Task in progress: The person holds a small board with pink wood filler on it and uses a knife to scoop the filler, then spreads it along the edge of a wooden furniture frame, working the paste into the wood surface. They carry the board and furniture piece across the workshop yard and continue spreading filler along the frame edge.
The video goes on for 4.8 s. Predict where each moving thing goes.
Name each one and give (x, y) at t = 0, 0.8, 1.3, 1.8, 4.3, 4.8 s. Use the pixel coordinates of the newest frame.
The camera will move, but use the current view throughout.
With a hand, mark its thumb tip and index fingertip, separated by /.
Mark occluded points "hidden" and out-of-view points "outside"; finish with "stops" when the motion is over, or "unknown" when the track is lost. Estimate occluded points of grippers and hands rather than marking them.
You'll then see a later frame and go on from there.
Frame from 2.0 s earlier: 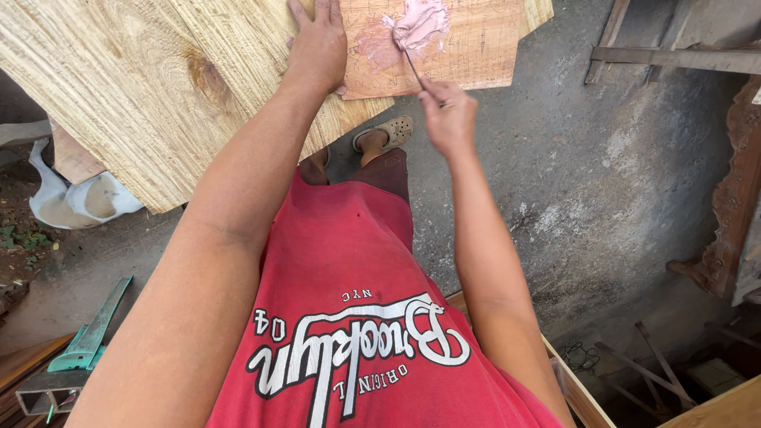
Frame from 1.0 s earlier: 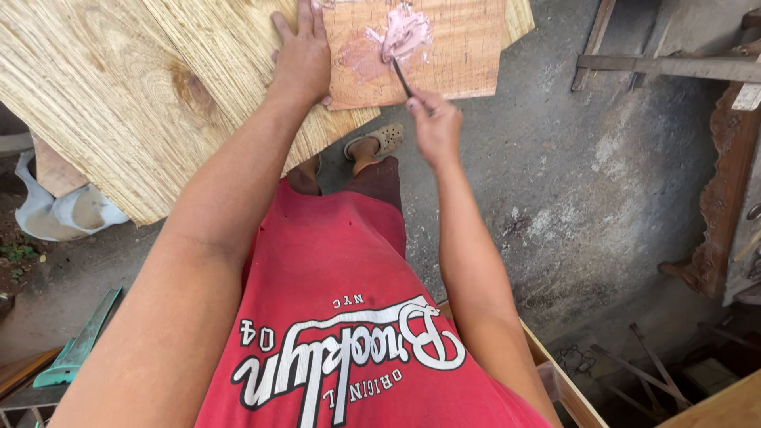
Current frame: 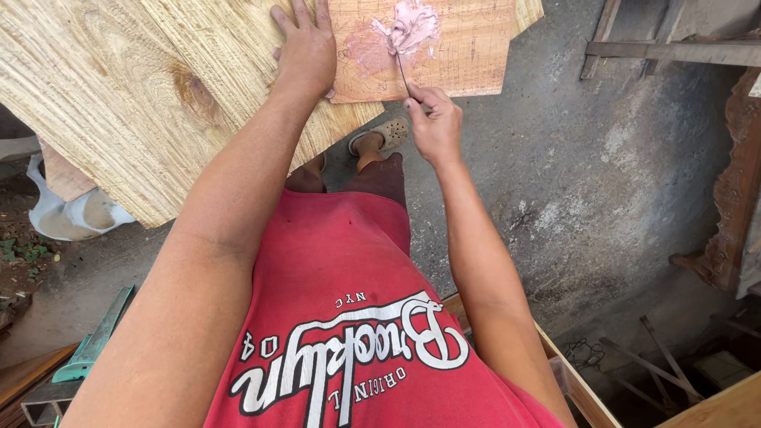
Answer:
knife with black handle: (404, 76) (443, 80) (431, 87) (420, 54) (432, 54) (455, 54)
right hand: (426, 92)/(425, 74) (448, 100)/(447, 94) (425, 107)/(420, 109) (444, 91)/(440, 75) (438, 78)/(433, 60) (466, 73)/(472, 50)

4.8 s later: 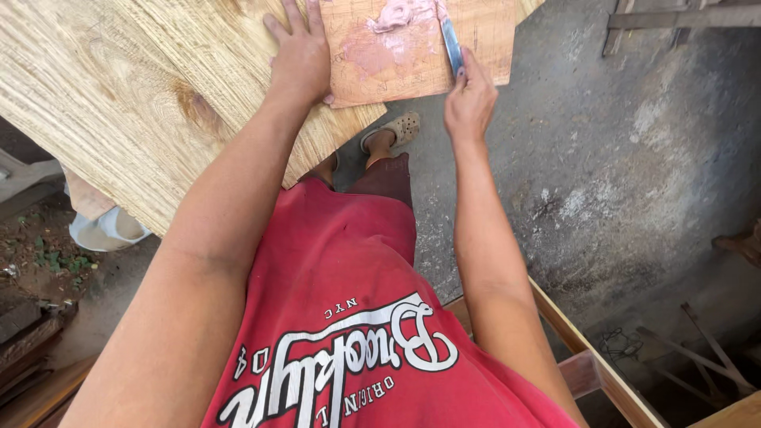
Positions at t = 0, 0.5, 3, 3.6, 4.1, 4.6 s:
knife with black handle: (453, 50) (417, 63) (438, 44) (437, 45) (489, 107) (442, 109)
small wooden board with pink filler: (419, 42) (421, 42) (419, 35) (417, 29) (402, 55) (361, 64)
right hand: (465, 68)/(469, 44) (442, 69)/(445, 44) (457, 70)/(447, 46) (442, 71)/(446, 46) (472, 121)/(483, 107) (441, 110)/(428, 107)

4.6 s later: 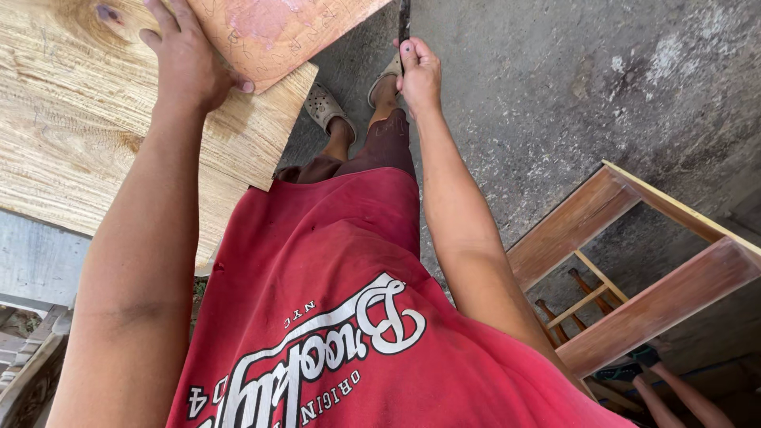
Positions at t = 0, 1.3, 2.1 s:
knife with black handle: (404, 26) (427, 25) (401, 57)
small wooden board with pink filler: (283, 24) (272, 19) (282, 4)
right hand: (402, 29)/(388, 32) (425, 46)/(418, 50) (402, 54)/(404, 38)

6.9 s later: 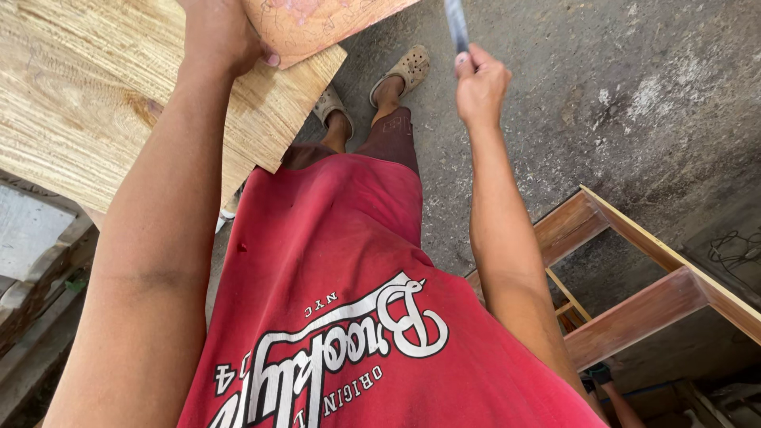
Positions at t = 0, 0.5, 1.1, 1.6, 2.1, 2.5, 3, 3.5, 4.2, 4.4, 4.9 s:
knife with black handle: (458, 29) (371, 65) (398, 44) (472, 20) (403, 23) outside outside outside outside outside (222, 28)
wide pale wooden plank with notched corner: (59, 113) (59, 113) (59, 113) (59, 113) (59, 113) (59, 113) (59, 113) (59, 113) (59, 113) (59, 113) (73, 206)
right hand: (465, 51)/(464, 51) (402, 81)/(397, 70) (420, 74)/(416, 56) (458, 57)/(453, 34) (410, 57)/(403, 47) outside outside outside outside outside (247, 22)/(250, 28)

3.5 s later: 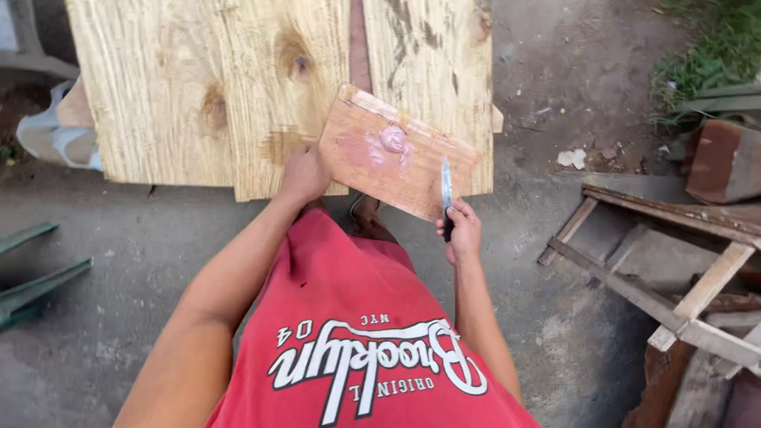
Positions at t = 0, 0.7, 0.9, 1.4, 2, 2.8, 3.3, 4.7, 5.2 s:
knife with black handle: (446, 196) (485, 154) (418, 185) (308, 142) (237, 132) (194, 58) (410, 114) (459, 122) (462, 121)
small wooden board with pink filler: (397, 152) (439, 106) stops
wide pale wooden plank with notched corner: (155, 77) (155, 77) (155, 77) (68, 105) (24, 128) outside (30, 67) (225, 61) (249, 44)
left hand: (330, 165)/(319, 140) (285, 138)/(286, 125) (203, 165)/(205, 155) (198, 173)/(211, 129) (170, 208)/(184, 184) (134, 243)/(146, 238) (126, 103)/(116, 66) (188, 46)/(180, 50) unknown
right hand: (450, 209)/(447, 202) (490, 167)/(485, 164) (431, 189)/(431, 192) (323, 156)/(321, 159) (242, 138)/(241, 134) (201, 71)/(203, 74) (405, 129)/(403, 128) (487, 139)/(478, 128) (489, 130)/(480, 121)

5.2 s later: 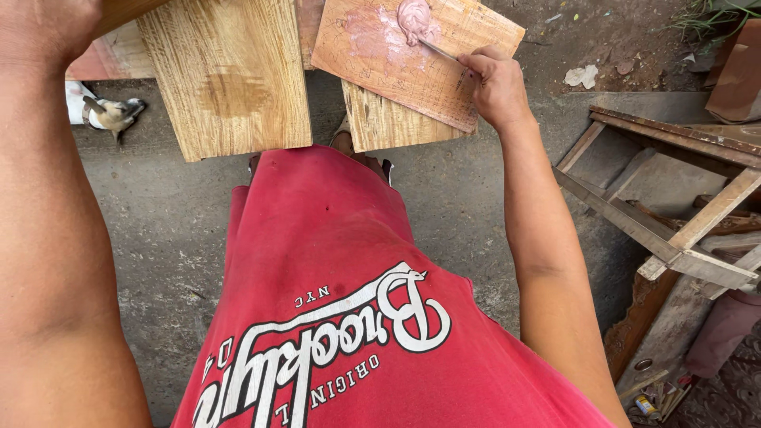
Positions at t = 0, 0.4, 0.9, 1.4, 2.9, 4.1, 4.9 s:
knife with black handle: (445, 55) (441, 61) outside outside hidden outside outside
right hand: (476, 65)/(466, 53) (468, 77)/(457, 67) outside outside outside outside outside

